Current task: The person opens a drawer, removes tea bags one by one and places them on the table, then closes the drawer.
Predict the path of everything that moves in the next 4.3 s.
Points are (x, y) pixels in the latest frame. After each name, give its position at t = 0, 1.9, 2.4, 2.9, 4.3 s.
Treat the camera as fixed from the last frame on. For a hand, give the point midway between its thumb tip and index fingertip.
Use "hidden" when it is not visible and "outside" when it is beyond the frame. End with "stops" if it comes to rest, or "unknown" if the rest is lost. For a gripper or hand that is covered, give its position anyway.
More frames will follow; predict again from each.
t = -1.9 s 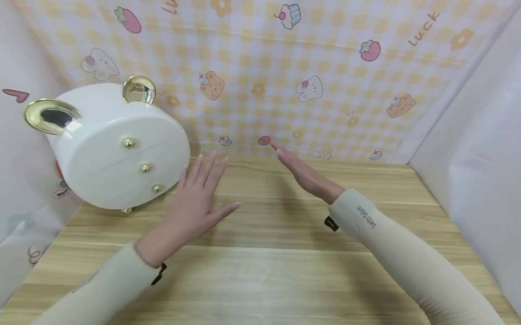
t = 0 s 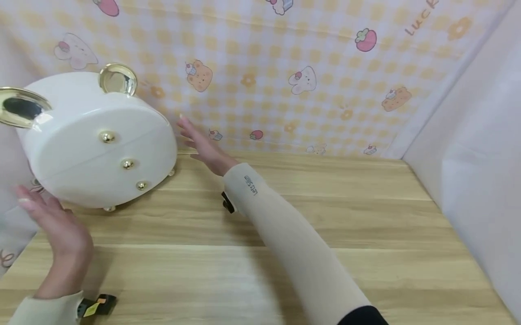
white bear-shaped drawer organizer with gold ears: (98, 143) (106, 145) (117, 149) (147, 150) (225, 154)
white arched drawer with gold knob: (102, 138) (109, 147) (121, 151) (150, 156) (227, 167)
white rectangular drawer with gold knob: (123, 164) (129, 173) (138, 178) (163, 183) (229, 192)
right hand: (175, 118) (175, 131) (187, 138) (211, 145) (288, 170)

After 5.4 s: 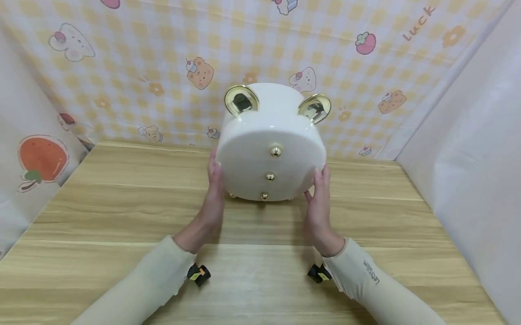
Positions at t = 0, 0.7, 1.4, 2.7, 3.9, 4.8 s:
white bear-shaped drawer organizer with gold ears: (271, 143) (274, 135) stops
white arched drawer with gold knob: (274, 151) (276, 140) stops
white rectangular drawer with gold knob: (269, 176) (272, 165) stops
left hand: (211, 154) (219, 142) (220, 139) (217, 139) (230, 121) (221, 130)
right hand: (319, 161) (319, 153) (320, 149) (320, 149) (305, 143) (320, 87)

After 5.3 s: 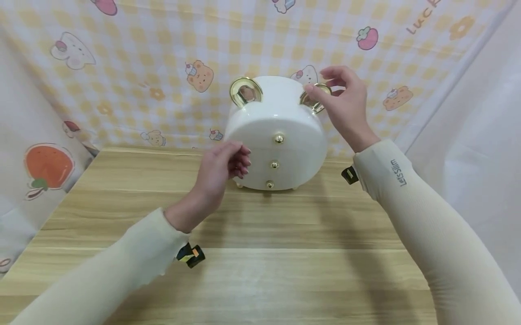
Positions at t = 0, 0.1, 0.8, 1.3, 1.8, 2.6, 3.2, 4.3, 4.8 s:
white arched drawer with gold knob: (278, 138) (278, 138) (278, 138) (277, 138) (278, 141) (277, 153) (276, 159) stops
left hand: (242, 149) (245, 150) (281, 145) (286, 141) (286, 142) (288, 168) (285, 185) (282, 216) (267, 138)
right hand: (312, 79) (311, 79) (296, 89) (294, 94) stops

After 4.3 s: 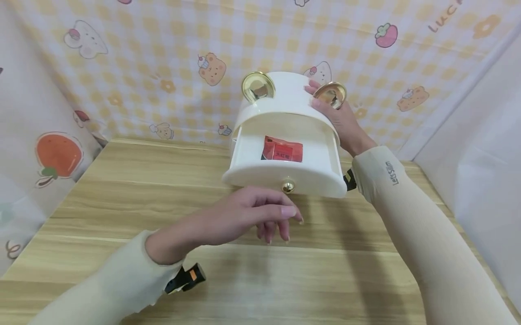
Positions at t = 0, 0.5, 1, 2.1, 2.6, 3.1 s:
red and black tea bag: (282, 152) (282, 152) (282, 152) (286, 150) (275, 141) hidden
left hand: (293, 216) (282, 137) (277, 145) (275, 151) (266, 134) unknown

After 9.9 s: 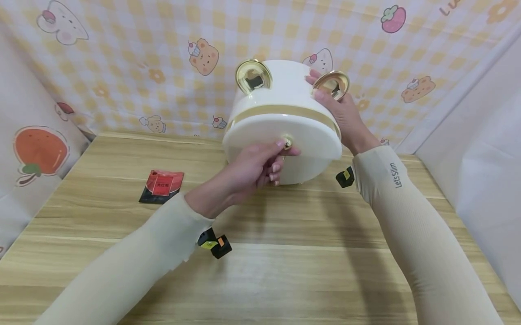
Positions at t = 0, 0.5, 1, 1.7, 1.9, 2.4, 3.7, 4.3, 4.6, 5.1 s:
white rectangular drawer with gold knob: (282, 164) (282, 164) (282, 164) (280, 159) (280, 159) (280, 159) (281, 164) (281, 175) (280, 179) (281, 184)
left hand: (290, 149) (290, 137) (290, 138) (278, 162) (279, 160) (282, 161) (281, 181) (280, 199) (279, 205) (281, 212)

